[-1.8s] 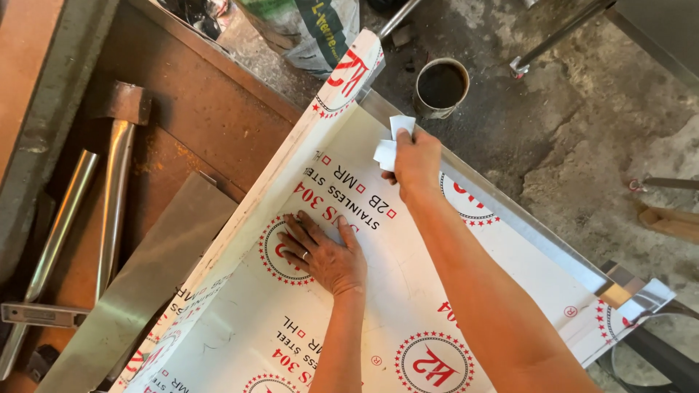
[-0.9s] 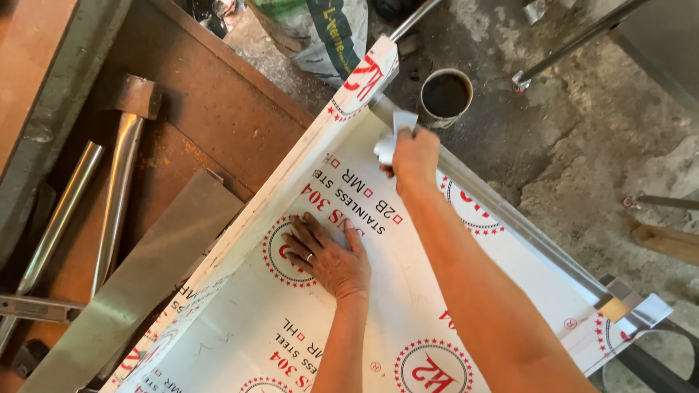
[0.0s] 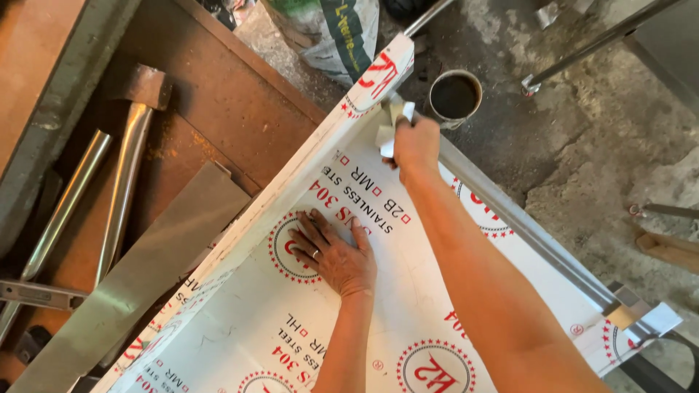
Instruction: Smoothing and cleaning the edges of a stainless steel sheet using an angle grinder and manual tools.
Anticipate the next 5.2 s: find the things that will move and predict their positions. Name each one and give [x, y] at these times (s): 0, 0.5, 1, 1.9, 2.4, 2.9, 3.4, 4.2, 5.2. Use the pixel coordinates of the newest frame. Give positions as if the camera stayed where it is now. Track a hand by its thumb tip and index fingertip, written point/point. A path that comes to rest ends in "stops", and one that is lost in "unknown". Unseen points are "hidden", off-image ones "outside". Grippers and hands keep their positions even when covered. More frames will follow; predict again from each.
right hand: [399, 110]/[390, 120] [410, 110]/[408, 127] [429, 101]/[436, 109] [441, 58]/[441, 61] [452, 60]/[447, 59] [451, 64]/[440, 56] [444, 55]/[432, 50] [430, 63]/[424, 58] [428, 61]/[429, 54]

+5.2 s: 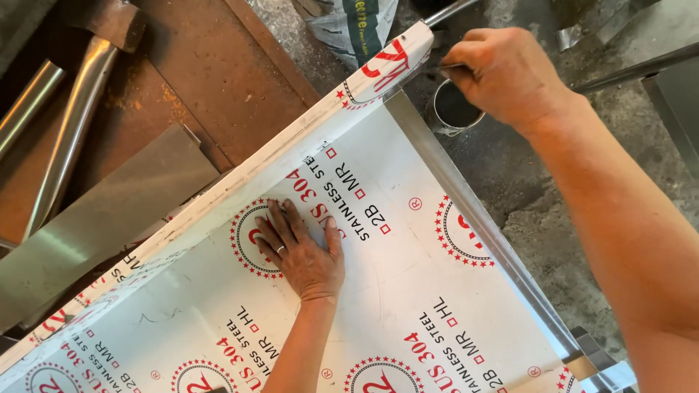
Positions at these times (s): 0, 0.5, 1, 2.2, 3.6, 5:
right hand: [445, 75]/[448, 67] [436, 73]/[442, 67] [455, 67]/[455, 65] [450, 73]/[451, 70] [471, 61]/[473, 53] [448, 76]/[437, 65]

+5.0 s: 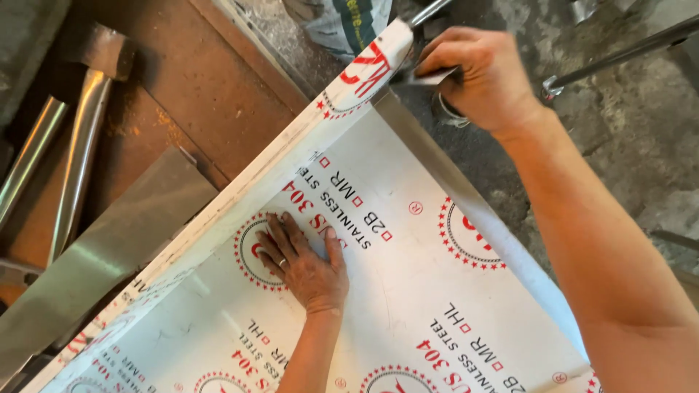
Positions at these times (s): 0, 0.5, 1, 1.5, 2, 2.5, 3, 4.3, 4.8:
left hand: [330, 227]/[282, 212] [330, 226]/[281, 211] [330, 227]/[281, 211] [325, 225]/[278, 207] [320, 224]/[271, 206] [314, 223]/[265, 206] [317, 216]/[266, 202] [314, 214]/[263, 199] [313, 211]/[263, 195]
right hand: [439, 75]/[425, 65] [445, 76]/[428, 70] [440, 82]/[428, 70] [448, 88]/[457, 79] [456, 91]/[447, 91] [407, 118]/[409, 106] [338, 104]/[380, 69] [404, 114]/[416, 96] [365, 113]/[392, 89]

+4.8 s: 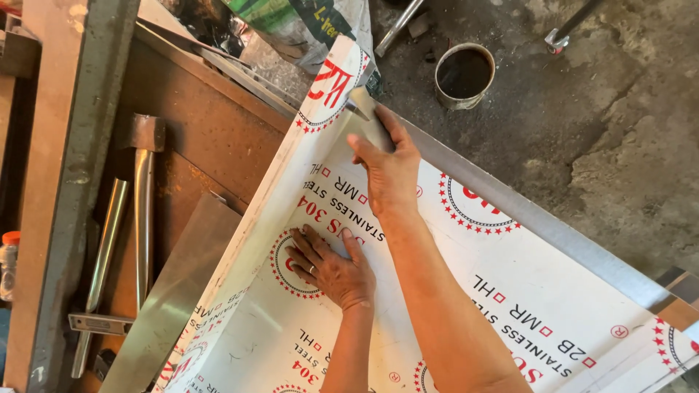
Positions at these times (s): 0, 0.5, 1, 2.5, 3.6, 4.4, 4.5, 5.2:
right hand: [356, 134]/[377, 107] [348, 135]/[368, 108] [340, 134]/[357, 93] [349, 134]/[359, 94] [350, 125]/[361, 93] [348, 119]/[356, 87] [348, 123]/[357, 91] [506, 181]/[507, 173]

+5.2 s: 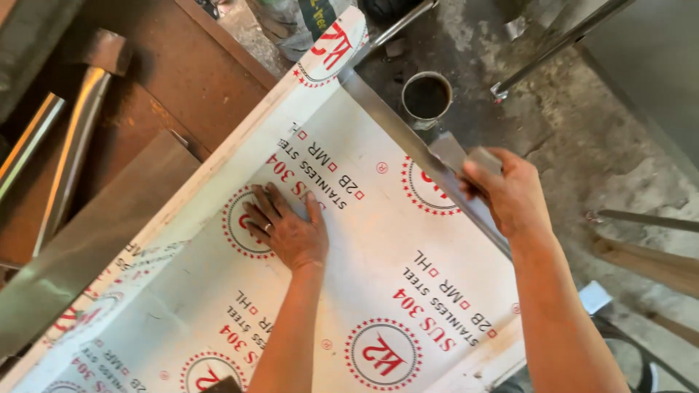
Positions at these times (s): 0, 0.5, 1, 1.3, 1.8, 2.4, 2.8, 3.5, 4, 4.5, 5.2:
left hand: [312, 197]/[267, 187] [317, 203]/[272, 194] [324, 201]/[280, 192] [357, 166]/[306, 154] [498, 203]/[468, 174] [432, 183]/[382, 176] stops
right hand: [471, 164]/[470, 159] [502, 186]/[506, 185] [513, 192]/[514, 183] [562, 171]/[554, 155] [551, 179]/[552, 171] [509, 181]/[518, 172] [497, 168]/[508, 162] [455, 125]/[467, 120] [440, 106]/[452, 101] [416, 81]/[430, 75] [395, 62]/[409, 55]

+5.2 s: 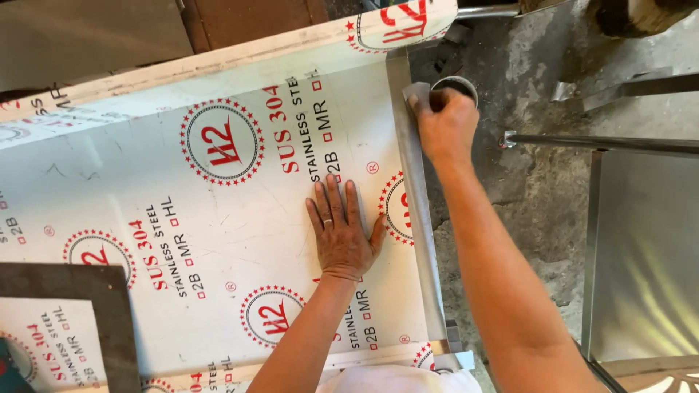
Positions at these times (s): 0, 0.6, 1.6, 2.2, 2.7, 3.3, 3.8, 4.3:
left hand: [381, 216]/[344, 182] [381, 217]/[343, 183] [447, 180]/[401, 129] [449, 194]/[424, 155] [471, 272]/[444, 243] [464, 268]/[413, 244] [467, 264]/[414, 238] [467, 262]/[414, 237]
right hand: [414, 91]/[428, 93] [416, 73]/[431, 79] [535, 314]/[533, 309] [577, 307]/[572, 292] [525, 183]/[509, 172] [451, 136]/[453, 119] [445, 142]/[458, 123] [446, 152]/[457, 138]

